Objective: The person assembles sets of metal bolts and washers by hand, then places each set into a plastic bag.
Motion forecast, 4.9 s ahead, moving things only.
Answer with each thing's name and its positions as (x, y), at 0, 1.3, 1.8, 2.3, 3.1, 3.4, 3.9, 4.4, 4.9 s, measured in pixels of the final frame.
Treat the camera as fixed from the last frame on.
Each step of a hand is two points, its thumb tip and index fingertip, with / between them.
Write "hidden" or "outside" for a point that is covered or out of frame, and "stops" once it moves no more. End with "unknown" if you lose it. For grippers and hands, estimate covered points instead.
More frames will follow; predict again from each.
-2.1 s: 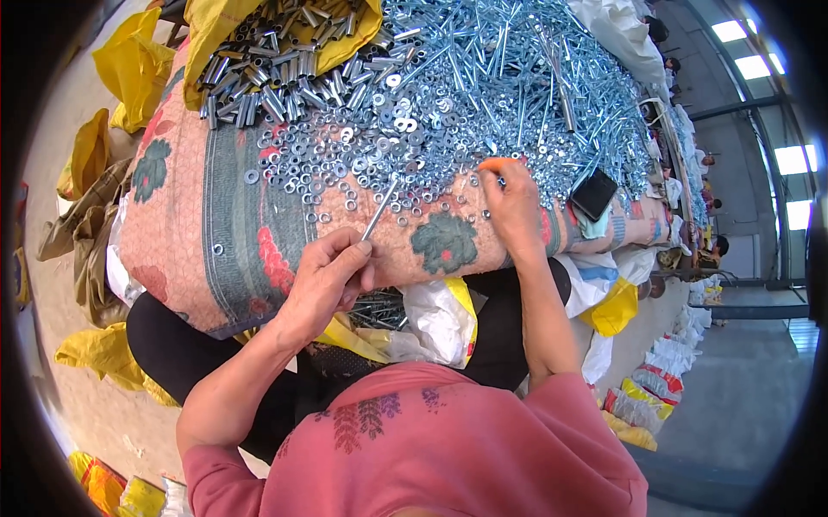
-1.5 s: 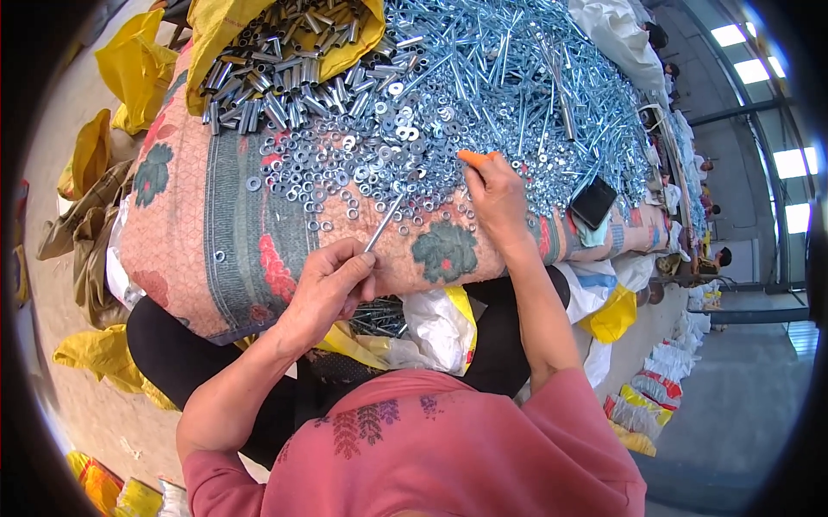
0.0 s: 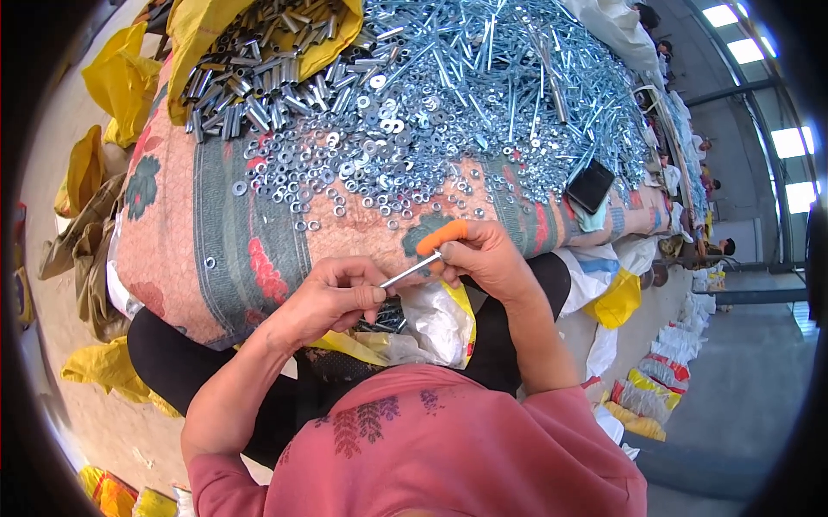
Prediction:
long silver bolt with sleeve: (406, 273) (393, 262) (387, 253) (397, 257) (399, 270) (405, 252) (405, 247) (417, 253) (419, 253)
left hand: (384, 293)/(386, 295) (375, 289)/(371, 287) (371, 273)/(368, 278) (371, 281)/(368, 288) (375, 295)/(387, 259) (371, 268)/(385, 270) (376, 271)/(371, 285) (382, 280)/(391, 295) (385, 277)/(385, 297)
right hand: (439, 253)/(425, 248) (446, 216)/(447, 200) (468, 168)/(468, 164) (426, 238)/(430, 229) (373, 287)/(370, 280) (396, 264)/(391, 253) (401, 244)/(390, 226) (423, 240)/(406, 218) (432, 252)/(412, 232)

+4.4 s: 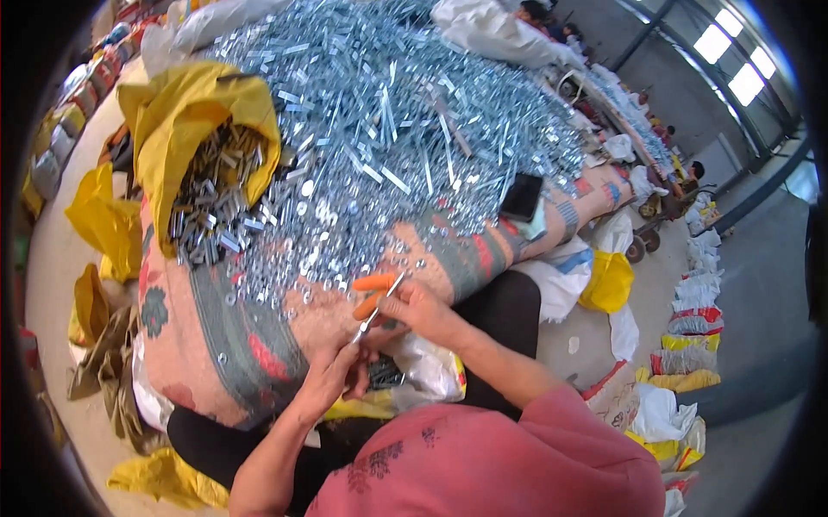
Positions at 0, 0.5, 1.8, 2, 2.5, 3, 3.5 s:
left hand: (354, 341)/(368, 352) (353, 337)/(362, 354) (364, 363)/(366, 372) (365, 387)/(360, 384) (355, 385)/(355, 378) (360, 384)/(362, 376) (363, 388)/(365, 381)
right hand: (374, 300)/(358, 287) (386, 306)/(368, 297) (417, 267)/(402, 275) (425, 185)/(433, 184) (425, 158)/(437, 153) (413, 168)/(408, 164) (367, 152)/(386, 144)

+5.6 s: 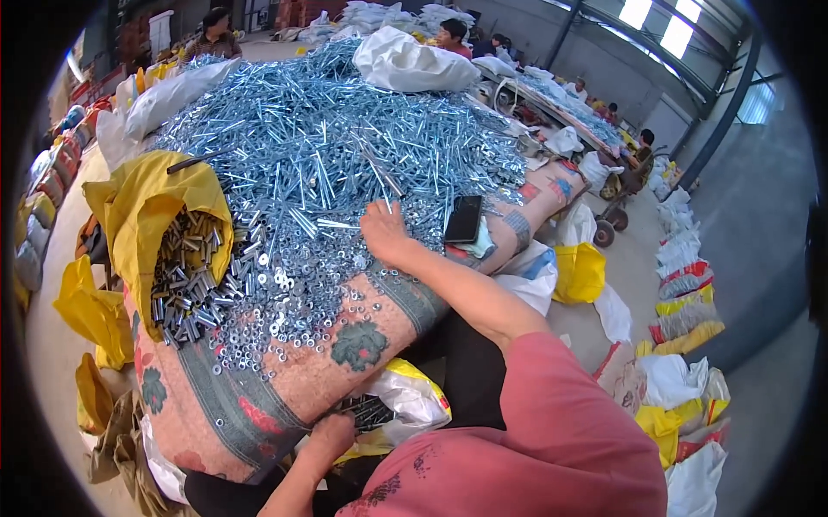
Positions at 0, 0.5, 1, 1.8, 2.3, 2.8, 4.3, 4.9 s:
bunch of long silver bolts: hidden hidden hidden hidden (383, 216) (329, 224) (302, 271) (326, 240)
left hand: (352, 430)/(346, 427) (350, 427)/(348, 427) (353, 431)/(348, 433) (355, 429)/(357, 429) (355, 428)/(356, 430) (380, 409)/(376, 399) (301, 283)/(293, 278) (312, 293)/(316, 295)
right hand: (367, 231)/(366, 226) (360, 242)/(361, 236) (362, 245)/(363, 240) (358, 243)/(363, 235) (368, 199)/(373, 210) (338, 229)/(336, 227) (313, 282)/(311, 283) (326, 258)/(317, 264)

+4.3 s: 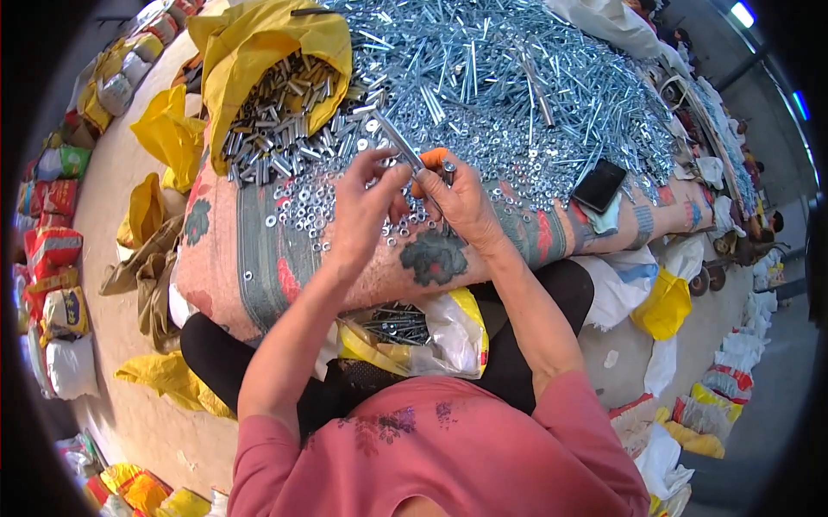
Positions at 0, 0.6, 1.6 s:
bunch of long silver bolts: (411, 155) (454, 133) (487, 171)
left hand: (405, 167)/(398, 159) (413, 183)/(416, 187) (291, 186)/(294, 180)
right hand: (420, 172)/(416, 172) (446, 152)/(432, 154) (473, 176)/(469, 178)

